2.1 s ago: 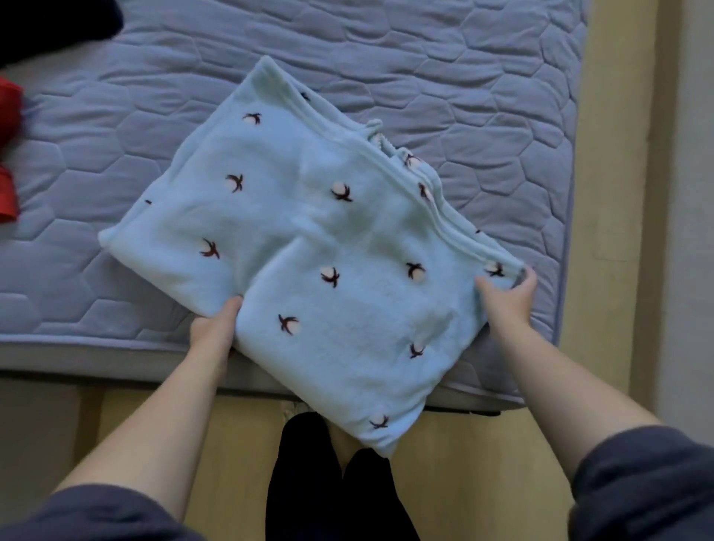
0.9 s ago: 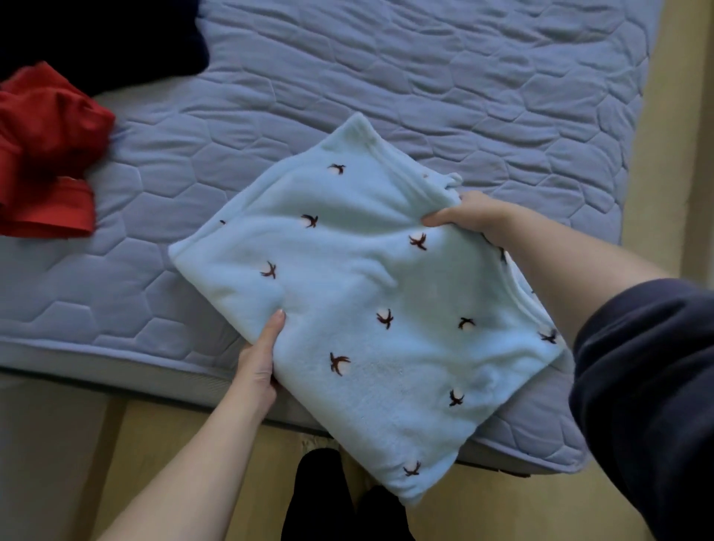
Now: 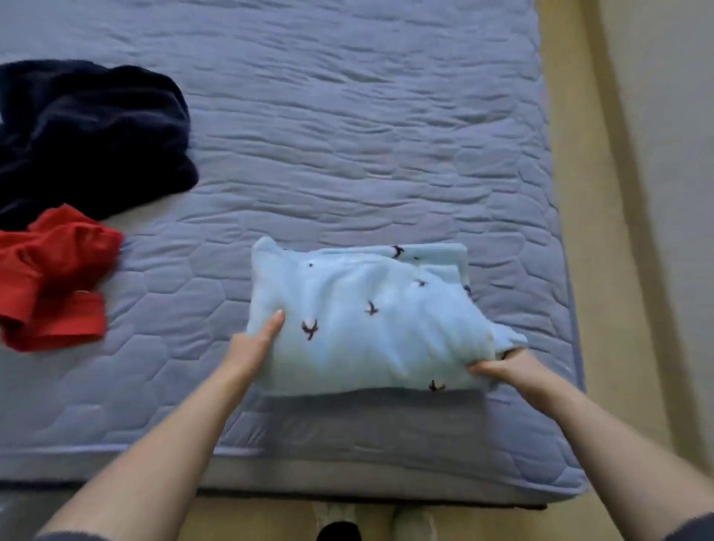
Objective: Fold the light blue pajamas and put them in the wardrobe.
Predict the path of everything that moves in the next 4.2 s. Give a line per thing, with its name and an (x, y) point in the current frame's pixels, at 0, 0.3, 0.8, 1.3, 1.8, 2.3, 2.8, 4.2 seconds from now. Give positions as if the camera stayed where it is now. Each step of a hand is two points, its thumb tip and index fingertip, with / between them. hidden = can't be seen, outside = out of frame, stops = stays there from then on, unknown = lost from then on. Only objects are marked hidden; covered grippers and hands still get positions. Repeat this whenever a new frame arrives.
left hand: (281, 312)/(275, 327) (286, 302)/(280, 312) (288, 254)/(283, 261) (293, 251)/(268, 261) (345, 306)/(338, 273) (333, 287)/(309, 255) (307, 285)/(302, 301) unknown
right hand: (463, 376)/(462, 341) (466, 353)/(460, 353) (469, 272)/(474, 278) (449, 280)/(470, 268) (356, 315)/(361, 281) (394, 301)/(414, 272) (449, 316)/(455, 323) unknown

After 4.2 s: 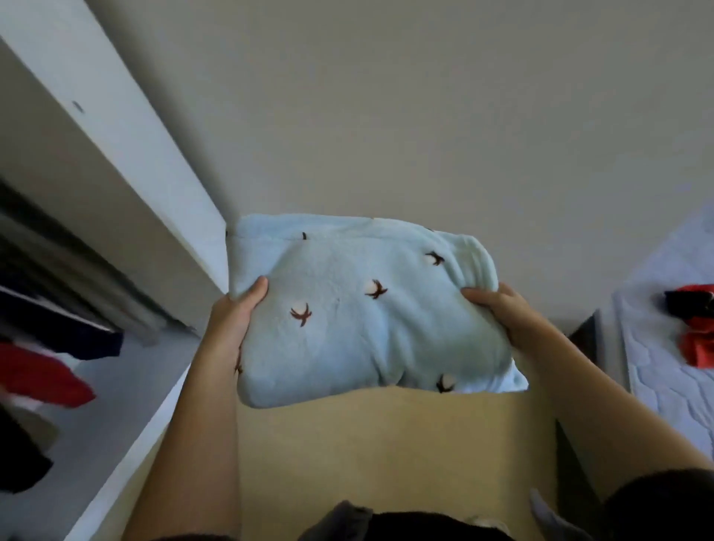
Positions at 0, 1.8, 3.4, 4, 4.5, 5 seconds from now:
light blue patterned pajamas: (368, 307) outside outside outside outside outside
left hand: (269, 278)/(270, 286) outside outside outside outside outside
right hand: (462, 293)/(459, 287) outside outside outside unknown

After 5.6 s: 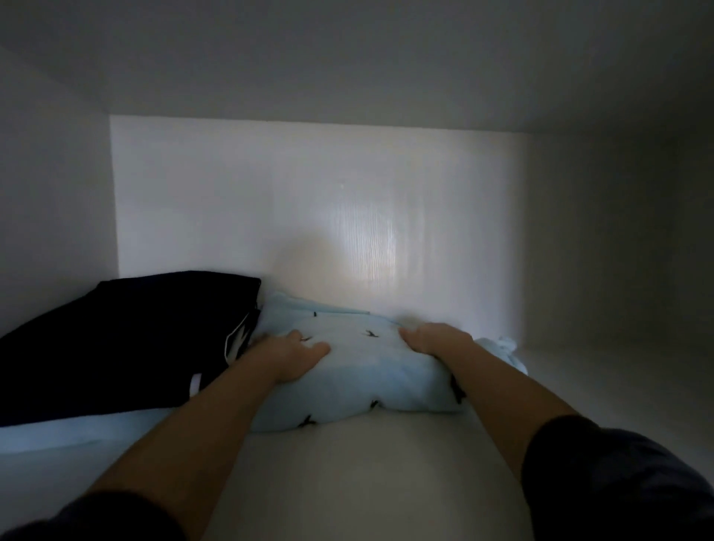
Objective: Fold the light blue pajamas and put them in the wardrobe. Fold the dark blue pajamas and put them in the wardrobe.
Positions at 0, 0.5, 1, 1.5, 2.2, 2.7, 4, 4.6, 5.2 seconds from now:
light blue patterned pajamas: (366, 359) (382, 374) hidden hidden hidden hidden hidden hidden hidden
left hand: (328, 342)/(299, 337) (356, 403)/(347, 374) unknown
right hand: (396, 328)/(418, 329) (461, 473)/(449, 401) unknown

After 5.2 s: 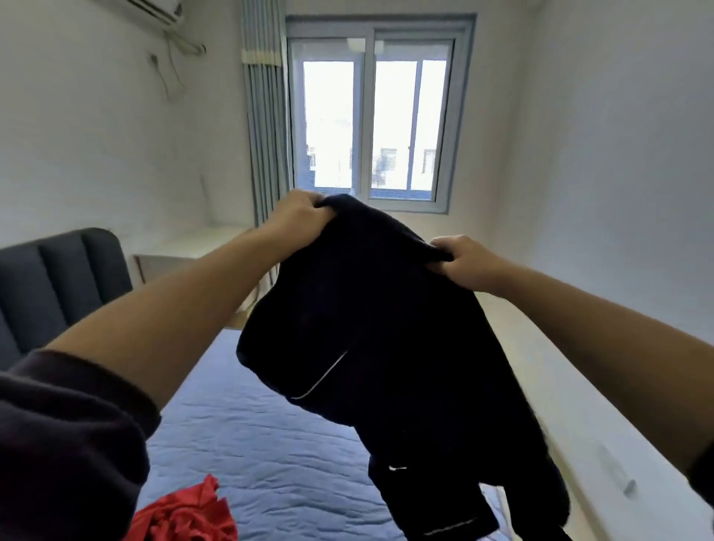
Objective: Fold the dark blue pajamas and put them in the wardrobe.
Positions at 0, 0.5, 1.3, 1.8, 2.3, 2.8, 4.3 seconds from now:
dark blue velvet pajama top: (396, 357) (388, 377) outside outside outside outside outside
left hand: (335, 205)/(338, 221) (331, 223)/(330, 233) outside outside outside outside outside
right hand: (428, 264)/(418, 264) (454, 263)/(454, 275) outside outside outside outside outside/(355, 533)

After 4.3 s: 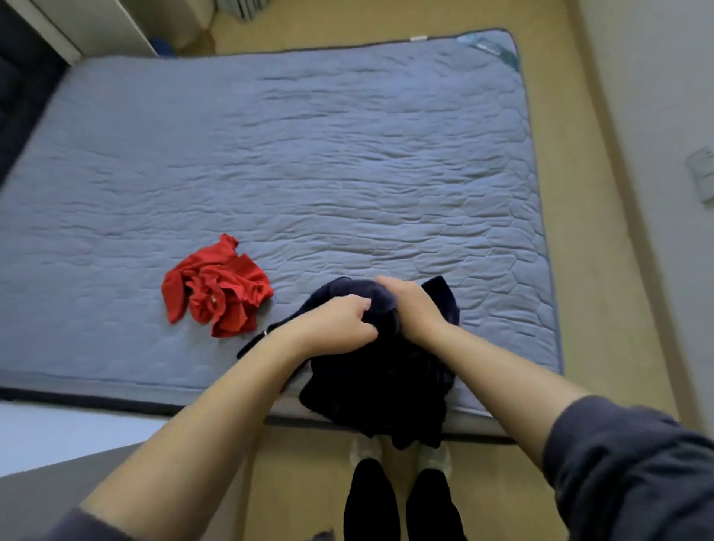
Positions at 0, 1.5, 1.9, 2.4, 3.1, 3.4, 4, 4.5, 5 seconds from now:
dark blue velvet pajama top: (379, 368) (465, 247) (386, 226) (382, 268) (399, 284) (411, 308) (409, 307) (396, 308) (333, 275)
left hand: (365, 325)/(369, 332) outside (303, 44)/(293, 31) (344, 354)/(337, 331) (314, 345)/(319, 339) (313, 379)/(319, 374) (324, 384)/(322, 380) (318, 285)/(313, 286) (171, 200)/(181, 201)

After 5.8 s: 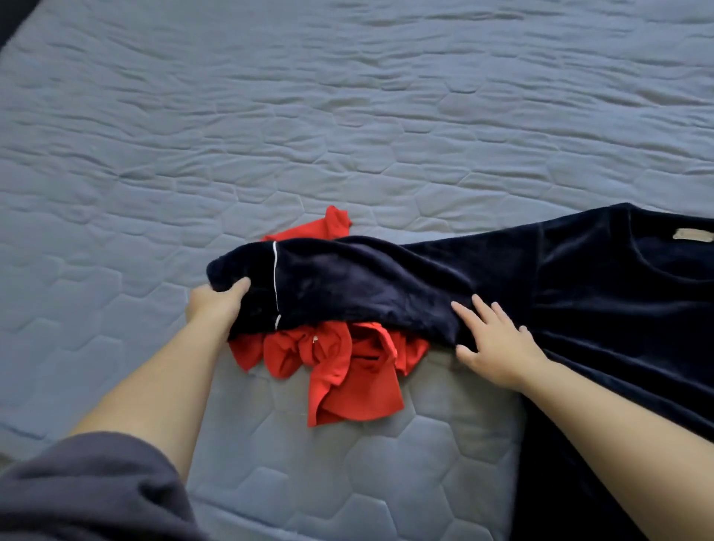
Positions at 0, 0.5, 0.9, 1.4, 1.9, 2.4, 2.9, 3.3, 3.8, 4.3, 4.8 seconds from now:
dark blue velvet pajama top: (636, 374) (645, 387) outside outside outside outside outside outside outside outside outside
left hand: (244, 280)/(223, 289) (210, 312)/(174, 298) (472, 449)/(479, 416) outside outside outside outside outside outside outside outside
right hand: (458, 341)/(454, 297) (441, 322)/(451, 285) (564, 437)/(562, 383) outside outside outside outside outside outside outside outside

